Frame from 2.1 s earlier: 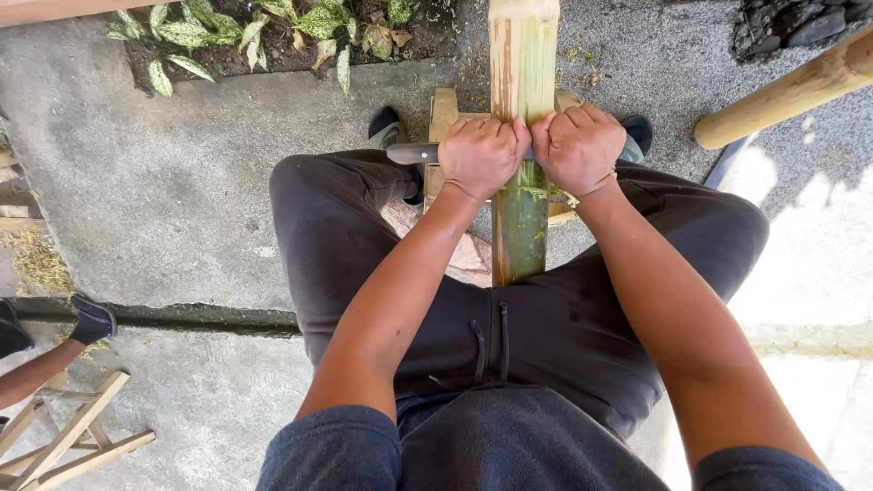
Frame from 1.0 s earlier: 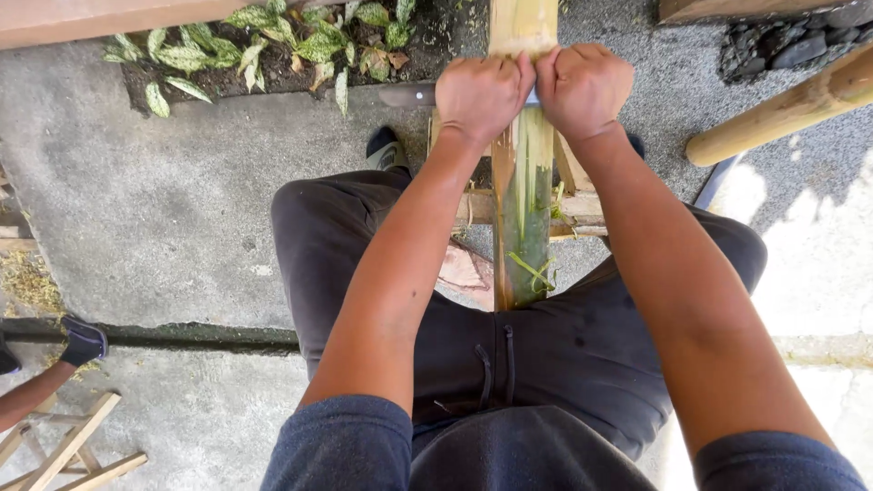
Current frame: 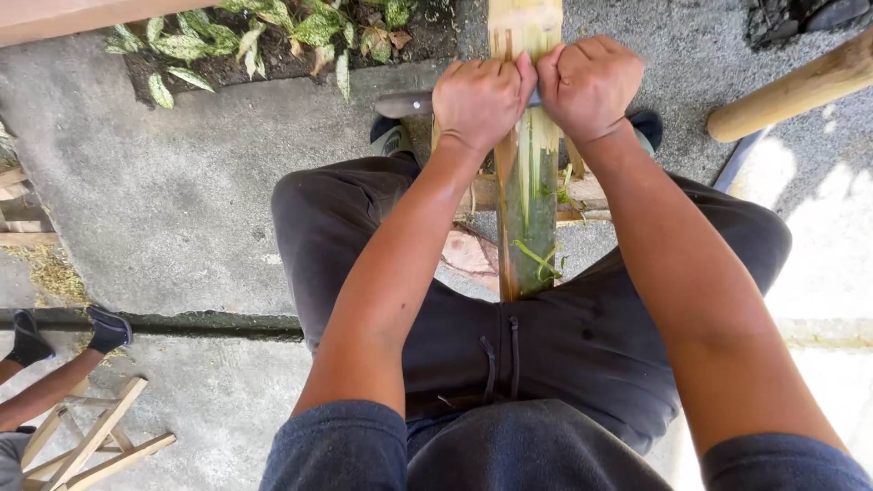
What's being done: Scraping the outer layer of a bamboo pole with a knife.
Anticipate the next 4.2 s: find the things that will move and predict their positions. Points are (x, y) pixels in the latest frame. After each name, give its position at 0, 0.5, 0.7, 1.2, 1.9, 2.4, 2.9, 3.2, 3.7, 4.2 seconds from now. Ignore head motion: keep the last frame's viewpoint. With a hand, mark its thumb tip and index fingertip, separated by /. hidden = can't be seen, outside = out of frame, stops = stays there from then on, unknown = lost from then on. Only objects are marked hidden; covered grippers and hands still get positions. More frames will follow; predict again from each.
knife with dark wooden handle: (513, 100) (513, 110) (513, 100) (513, 119) (517, 153) (516, 165) (517, 175) (513, 186) (511, 225) (303, 37)
left hand: (527, 58)/(507, 94) (530, 61)/(507, 101) (529, 52)/(509, 87) (531, 70)/(508, 104) (528, 124)/(508, 153) (529, 130)/(512, 159) (527, 138)/(510, 168) (524, 147)/(504, 179) (525, 196)/(502, 220) (270, 40)/(293, 91)
right hand: (557, 51)/(564, 79) (555, 48)/(566, 81) (557, 41)/(565, 71) (554, 60)/(566, 90) (555, 116)/(565, 142) (559, 120)/(567, 148) (555, 132)/(563, 160) (551, 141)/(561, 166) (557, 206)/(576, 222) (659, 176)/(653, 168)

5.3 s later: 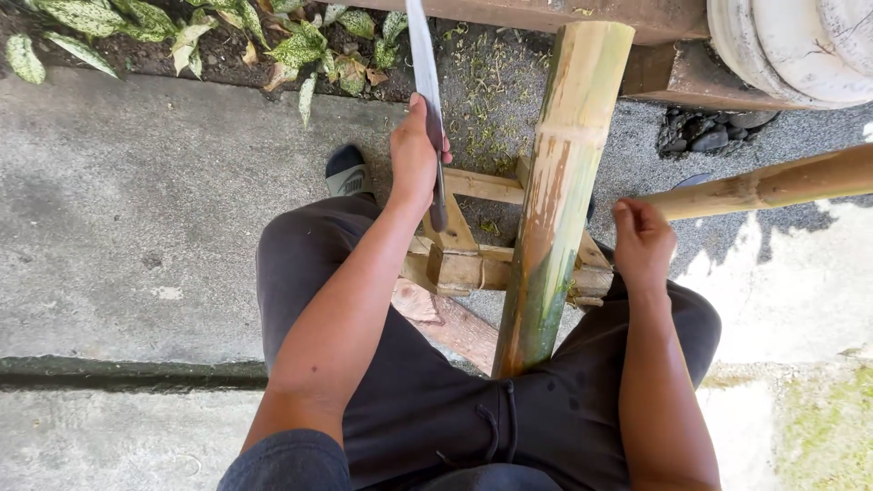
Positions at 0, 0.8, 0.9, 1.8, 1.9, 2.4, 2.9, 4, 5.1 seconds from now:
knife with dark wooden handle: (430, 98) (543, 108) (545, 111) (542, 115) (543, 117) (548, 107) (542, 107) (538, 125) (517, 222)
left hand: (416, 97)/(439, 127) (555, 69)/(535, 109) (553, 69)/(536, 107) (552, 75)/(531, 107) (553, 77)/(531, 111) (557, 68)/(534, 99) (551, 67)/(529, 98) (545, 92)/(525, 122) (531, 196)/(511, 217)
right hand: (619, 207)/(619, 205) (585, 56)/(599, 91) (576, 56)/(598, 95) (593, 72)/(600, 110) (592, 72)/(599, 111) (599, 69)/(605, 102) (593, 64)/(599, 98) (583, 84)/(593, 123) (557, 193)/(568, 221)

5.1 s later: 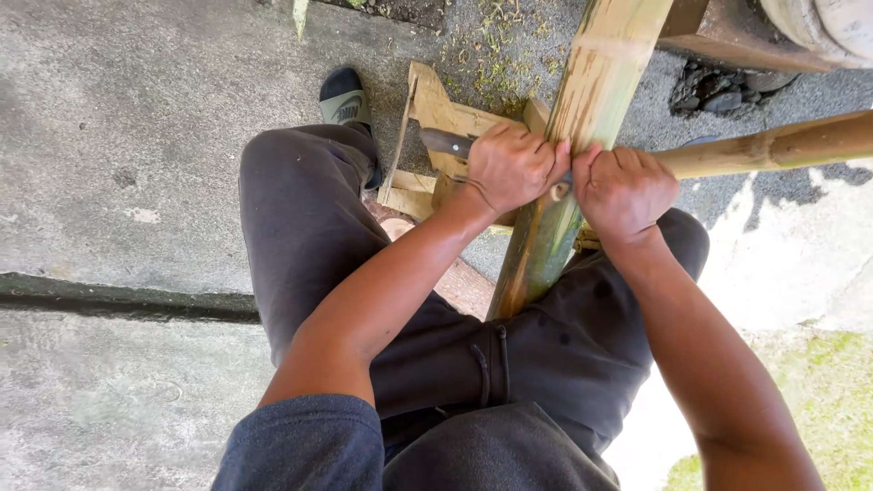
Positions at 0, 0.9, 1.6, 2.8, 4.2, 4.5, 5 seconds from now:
knife with dark wooden handle: (546, 170) (576, 65) (561, 101) (552, 118) (538, 156) (539, 140) (528, 183)
left hand: (568, 143)/(539, 165) (600, 20)/(567, 53) (580, 63)/(553, 92) (574, 84)/(545, 114) (562, 127)/(536, 149) (566, 111)/(536, 136) (549, 163)/(521, 184)
right hand: (594, 143)/(601, 175) (642, 26)/(637, 64) (622, 67)/(622, 103) (608, 84)/(611, 121) (588, 130)/(594, 161) (589, 113)/(595, 147) (574, 161)/(577, 190)

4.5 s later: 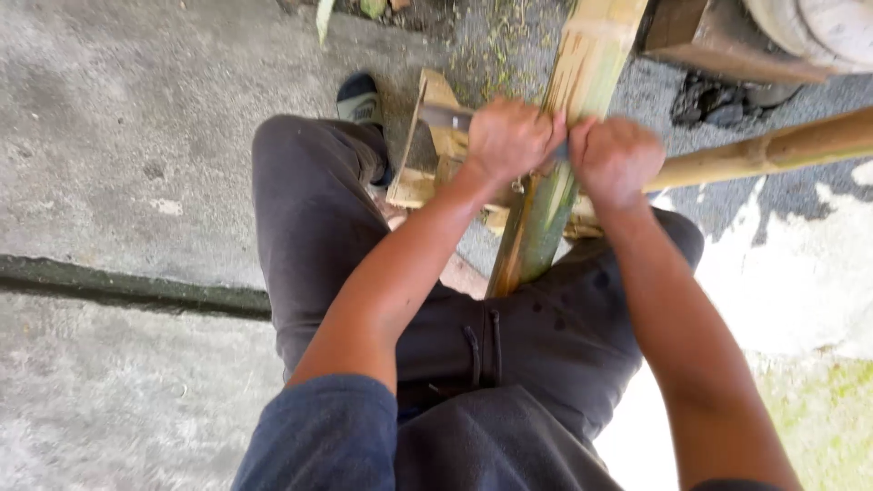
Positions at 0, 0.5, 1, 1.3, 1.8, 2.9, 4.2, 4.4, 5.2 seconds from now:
knife with dark wooden handle: (540, 143) (530, 184) (530, 178) (532, 188) (530, 188) (515, 211) (689, 180) (691, 183) hidden
partly scraped green bamboo pole: (567, 131) (567, 131) (567, 131) (567, 131) (567, 131) (567, 131) (567, 131) (555, 170) (560, 158)
left hand: (565, 115)/(537, 139) (549, 164)/(523, 185) (552, 152)/(523, 173) (558, 160)/(526, 178) (549, 168)/(521, 187) (534, 189)/(508, 209) (700, 193)/(666, 152) (596, 148)/(556, 73) (624, 138)/(550, 85)
right hand: (587, 117)/(593, 150) (573, 163)/(577, 191) (574, 153)/(582, 183) (576, 160)/(584, 189) (572, 170)/(578, 198) (559, 188)/(567, 218) (649, 206)/(644, 206) (655, 186)/(640, 209) (590, 121)/(575, 120)

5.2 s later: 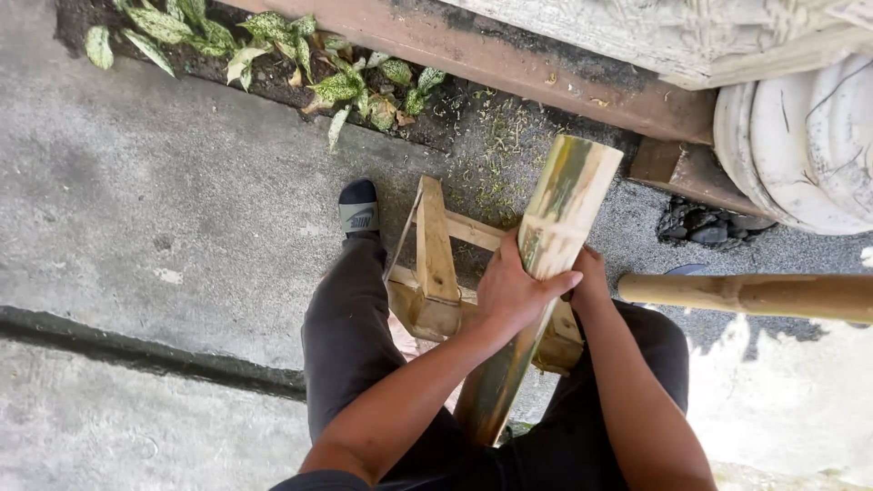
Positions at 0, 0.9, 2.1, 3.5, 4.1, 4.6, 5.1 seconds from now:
knife with dark wooden handle: hidden (678, 210) (609, 226) (613, 210) (618, 201) (619, 188) (619, 172)
left hand: (575, 280)/(516, 230) (565, 261)/(536, 214) (582, 227)/(532, 165) (586, 215)/(543, 165) (591, 200)/(549, 170) (591, 183)/(546, 168) (592, 167)/(546, 166)
right hand: (569, 244)/(557, 243) (671, 243)/(638, 268) (589, 239)/(639, 248) (584, 227)/(648, 240) (590, 217)/(649, 229) (595, 202)/(647, 209) (595, 187)/(647, 196)

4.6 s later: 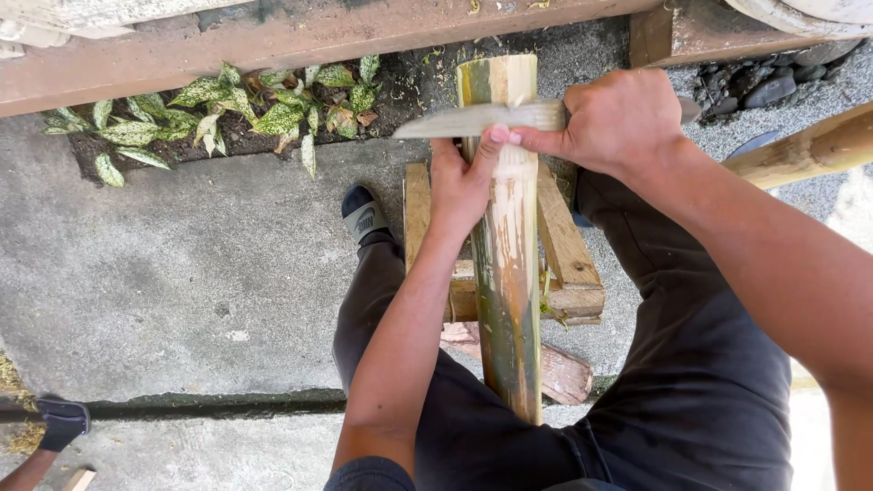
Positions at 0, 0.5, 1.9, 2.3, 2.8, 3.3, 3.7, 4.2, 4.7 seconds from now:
knife with dark wooden handle: (546, 117) (543, 96) (535, 38) (562, 152) (559, 186) (562, 187) (553, 169) (555, 153) (553, 120)
partly scraped green bamboo pole: (506, 237) (505, 232) (504, 219) (513, 247) (509, 256) (513, 254) (511, 248) (512, 245) (509, 239)
left hand: (499, 130)/(465, 119) (495, 108)/(464, 117) (470, 78)/(461, 108) (481, 159)/(474, 124) (490, 189)/(463, 137) (502, 194)/(468, 142) (492, 176)/(467, 137) (492, 160)/(481, 145) (486, 135)/(472, 127)
right hand: (517, 147)/(594, 128) (515, 128)/(592, 110) (517, 53)/(574, 84) (540, 178)/(608, 183) (520, 213)/(603, 200) (520, 215)/(606, 203) (519, 196)/(601, 183) (522, 179)/(601, 164) (522, 149)/(608, 141)

